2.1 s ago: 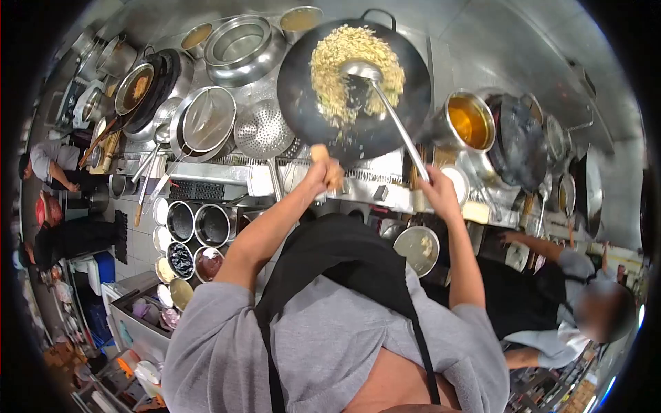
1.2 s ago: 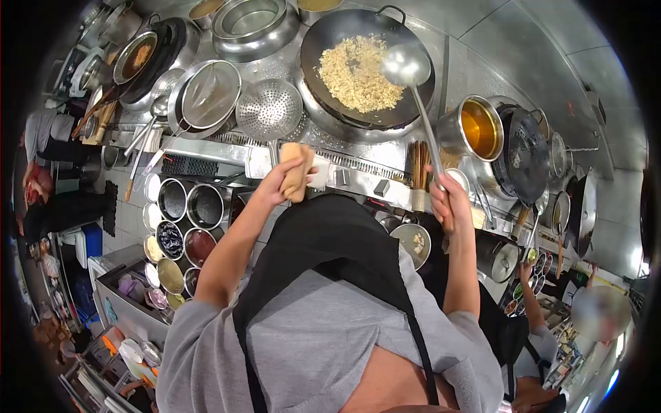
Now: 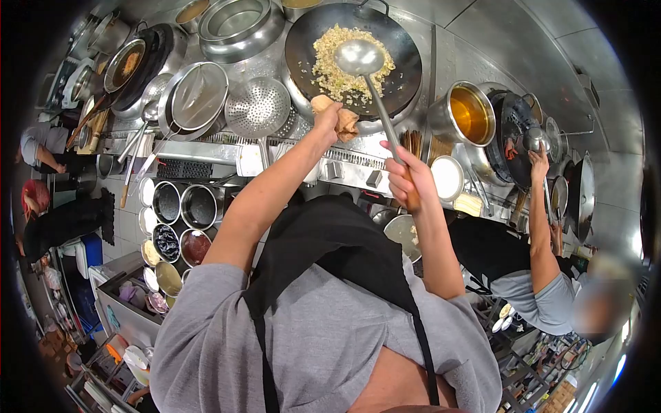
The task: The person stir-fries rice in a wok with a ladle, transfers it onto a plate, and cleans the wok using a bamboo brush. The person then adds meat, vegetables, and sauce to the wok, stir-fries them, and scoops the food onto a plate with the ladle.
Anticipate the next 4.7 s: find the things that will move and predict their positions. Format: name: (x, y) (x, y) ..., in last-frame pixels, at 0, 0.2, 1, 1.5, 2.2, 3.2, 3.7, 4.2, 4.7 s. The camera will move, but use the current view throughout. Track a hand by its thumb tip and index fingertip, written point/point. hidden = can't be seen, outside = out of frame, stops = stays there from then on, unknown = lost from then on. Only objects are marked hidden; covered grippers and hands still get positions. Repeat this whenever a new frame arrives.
black wok: (353, 60) (354, 61) (356, 77) (359, 70) (354, 59) stops
long steel ladle: (380, 107) (362, 114) (392, 107) (393, 99) (368, 104) (379, 119) (355, 91) (361, 122) (383, 127)
folded tan cloth: (336, 117) (336, 115) (318, 151) (322, 138) (317, 128) (307, 135) (327, 124) (298, 161) (337, 114)
fried rice: (351, 66) (357, 60) (366, 63) (366, 55) (330, 67) (341, 79) (344, 80) (349, 78) (354, 66)
left hand: (340, 103)/(343, 108) (340, 104)/(343, 108) (326, 144)/(328, 150) (329, 132)/(333, 137) (322, 111)/(332, 122) (308, 114)/(317, 122) (328, 104)/(338, 113) (298, 141)/(309, 146) (340, 107)/(342, 108)
right hand: (400, 148)/(384, 145) (386, 142)/(370, 142) (415, 172)/(421, 157) (421, 158)/(423, 148) (376, 149)/(373, 153) (384, 161)/(382, 164) (380, 132)/(385, 120) (393, 177)/(396, 166) (408, 184)/(411, 170)

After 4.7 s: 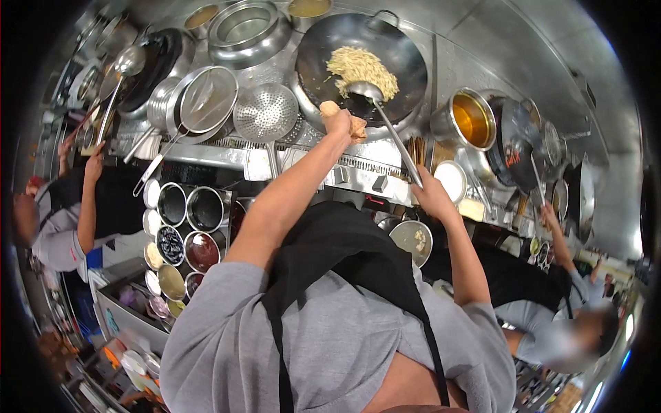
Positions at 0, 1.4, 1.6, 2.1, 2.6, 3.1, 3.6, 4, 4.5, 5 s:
black wok: (362, 68) (362, 67) (362, 67) (362, 67) (360, 67) (364, 86) (367, 85) (359, 82) (359, 71) (359, 71)
long steel ladle: (390, 130) (407, 103) (377, 89) (393, 120) (407, 140) (402, 124) (397, 118) (429, 113) (389, 114) (372, 105)
folded tan cloth: (344, 120) (320, 160) (326, 158) (306, 162) (346, 122) (333, 156) (338, 152) (341, 145) (345, 122) (345, 124)
fried rice: (362, 71) (353, 78) (353, 78) (355, 82) (366, 69) (377, 69) (368, 73) (355, 86) (344, 82) (349, 88)
left hand: (347, 113)/(349, 114) (327, 147)/(336, 146) (333, 150)/(341, 145) (314, 151)/(320, 152) (348, 106)/(354, 112) (335, 142)/(340, 148) (342, 141)/(346, 149) (347, 137)/(350, 140) (348, 115)/(346, 119) (347, 114)/(349, 117)
right hand: (415, 186)/(418, 172) (405, 145)/(404, 146) (375, 121)/(375, 124) (424, 194)/(421, 190) (445, 199)/(441, 187) (424, 183)/(430, 172) (425, 170)/(428, 161) (438, 179)/(432, 173) (396, 141)/(393, 148) (399, 146)/(405, 138)

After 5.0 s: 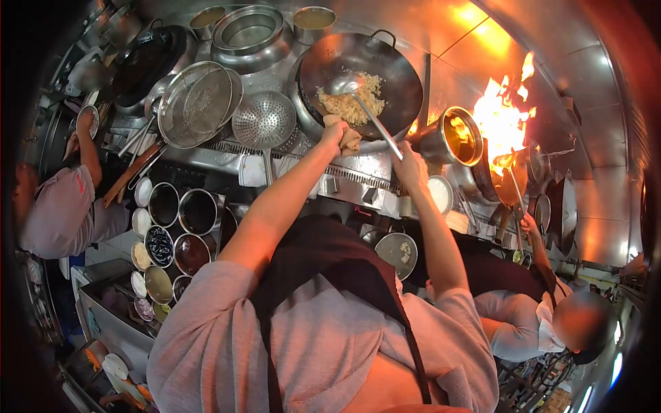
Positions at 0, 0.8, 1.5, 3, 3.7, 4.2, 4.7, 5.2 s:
black wok: (360, 85) (361, 101) (368, 98) (307, 275) (468, 140) (455, 133) (493, 85) (480, 70)
long steel ladle: (372, 117) (401, 124) (394, 143) (359, 206) (394, 75) (244, 125) outside outside
folded tan cloth: (343, 134) (322, 170) (327, 154) (335, 321) (446, 168) (437, 137) (460, 97) (430, 86)
fried rice: (352, 99) (380, 71) (359, 98) (289, 210) (337, 197) (339, 180) (347, 151) (302, 230)
left hand: (346, 125)/(348, 128) (328, 165)/(331, 169) (335, 150)/(331, 145) (336, 312)/(332, 303) (441, 167)/(437, 168) (433, 140)/(429, 139) (459, 105)/(450, 102) (429, 89)/(427, 86)
right hand: (395, 156)/(401, 149) (418, 175)/(423, 163) (408, 165)/(395, 163) (434, 223)/(420, 215) (406, 58)/(401, 64) (279, 95)/(261, 98) outside outside

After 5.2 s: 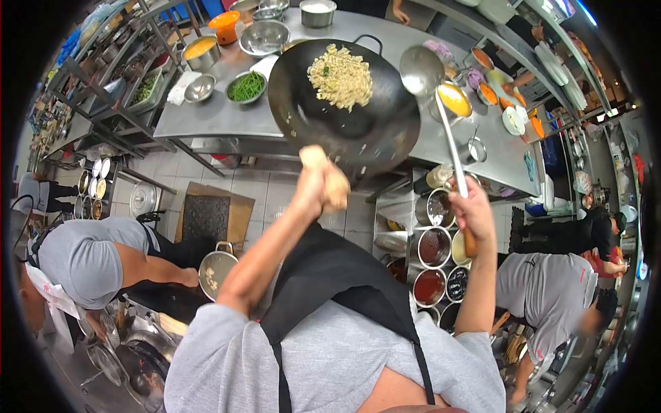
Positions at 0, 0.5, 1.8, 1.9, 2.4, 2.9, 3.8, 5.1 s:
black wok: (344, 107) (351, 151) (336, 115) (338, 122) (358, 159) (314, 129) (450, 181) outside
long steel ladle: (445, 129) (380, 188) (442, 111) (444, 132) (381, 181) (409, 103) (465, 262) outside
folded tan cloth: (325, 178) (309, 212) (320, 178) (316, 178) (319, 213) (276, 192) (367, 145) (343, 412)
fried rice: (340, 77) (340, 157) (342, 90) (343, 94) (381, 84) (381, 84) (381, 84) hidden
left hand: (328, 164)/(331, 168) (315, 197)/(319, 202) (327, 154)/(317, 165) (317, 161)/(313, 169) (325, 201)/(325, 205) (283, 181)/(285, 182) (384, 148)/(391, 150) outside
right hand: (451, 195)/(450, 182) (416, 232)/(402, 224) (456, 177)/(450, 166) (460, 192)/(451, 184) (408, 207)/(392, 204) (407, 143)/(411, 137) (403, 295)/(408, 295) outside

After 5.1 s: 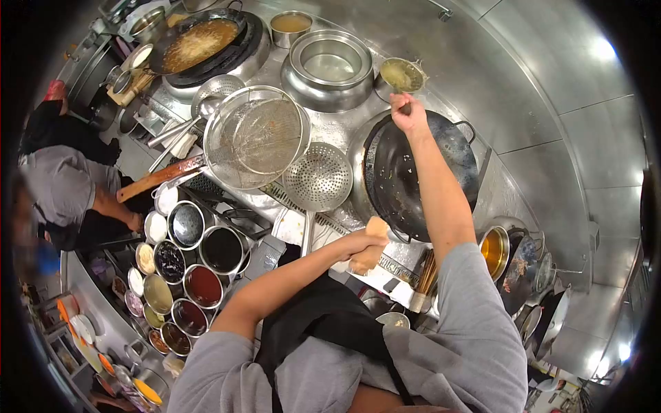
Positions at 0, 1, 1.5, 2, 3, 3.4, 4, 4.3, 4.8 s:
long steel ladle: (403, 90) (375, 92) (430, 245) (403, 257) (433, 243) (392, 105) (381, 104) (426, 213) (414, 266)
folded tan cloth: (369, 246) (305, 213) (411, 249) (379, 308) (338, 258) (315, 261) (305, 232) (406, 206) (380, 266)
bamboo wok brush: (424, 283) (424, 283) (424, 283) (424, 283) (424, 283) (424, 283) (424, 283) (424, 283) (438, 285)
left hand: (387, 239)/(386, 241) (314, 203)/(324, 192) (419, 240)/(426, 249) (391, 313)/(387, 293) (349, 260)/(347, 237) (324, 257)/(325, 250) (313, 222)/(322, 212) (414, 189)/(424, 207) (387, 253)/(394, 268)
right hand: (402, 93)/(404, 98) (385, 121)/(381, 117) (417, 298)/(401, 295) (382, 302)/(381, 301) (412, 301)/(416, 289) (386, 141)/(388, 139) (388, 139)/(386, 136) (404, 251)/(397, 253) (425, 299)/(444, 294)

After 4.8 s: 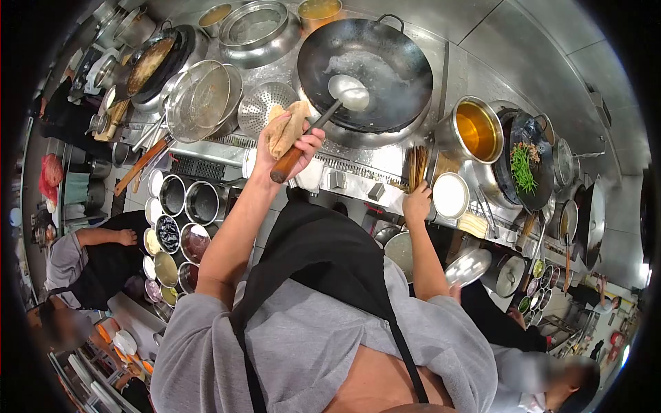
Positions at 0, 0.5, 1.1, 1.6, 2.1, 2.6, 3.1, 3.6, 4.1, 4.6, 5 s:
long steel ladle: (324, 118) (319, 107) (313, 90) (317, 95) (332, 95) (316, 96) (314, 104) (306, 101) (304, 82) (307, 82) (309, 86)
folded tan cloth: (287, 128) (287, 118) (278, 103) (282, 104) (314, 136) (298, 158) (293, 172) (290, 169) (291, 153) (293, 158) (297, 157)
bamboo wok brush: (417, 178) (361, 73) (338, 77) (369, 69) (388, 103) (410, 95) (414, 68) (393, 48) (414, 59) (433, 19) (444, 38)
left hand: (287, 113)/(303, 127) (284, 105)/(298, 117) (278, 90)/(294, 100) (280, 91)/(296, 104) (322, 139)/(317, 136) (298, 176)/(291, 160) (279, 180)/(282, 165) (280, 171)/(280, 158) (282, 157)/(280, 143) (298, 164)/(285, 151) (308, 167)/(294, 150)
right hand: (407, 195)/(425, 184) (373, 103)/(382, 82) (357, 98)/(359, 84) (377, 93)/(382, 82) (395, 117)/(401, 108) (407, 117)/(421, 101) (410, 107)/(424, 81) (408, 92)/(412, 60) (423, 73)/(422, 50) (448, 48)/(454, 28) (449, 75)/(464, 55)

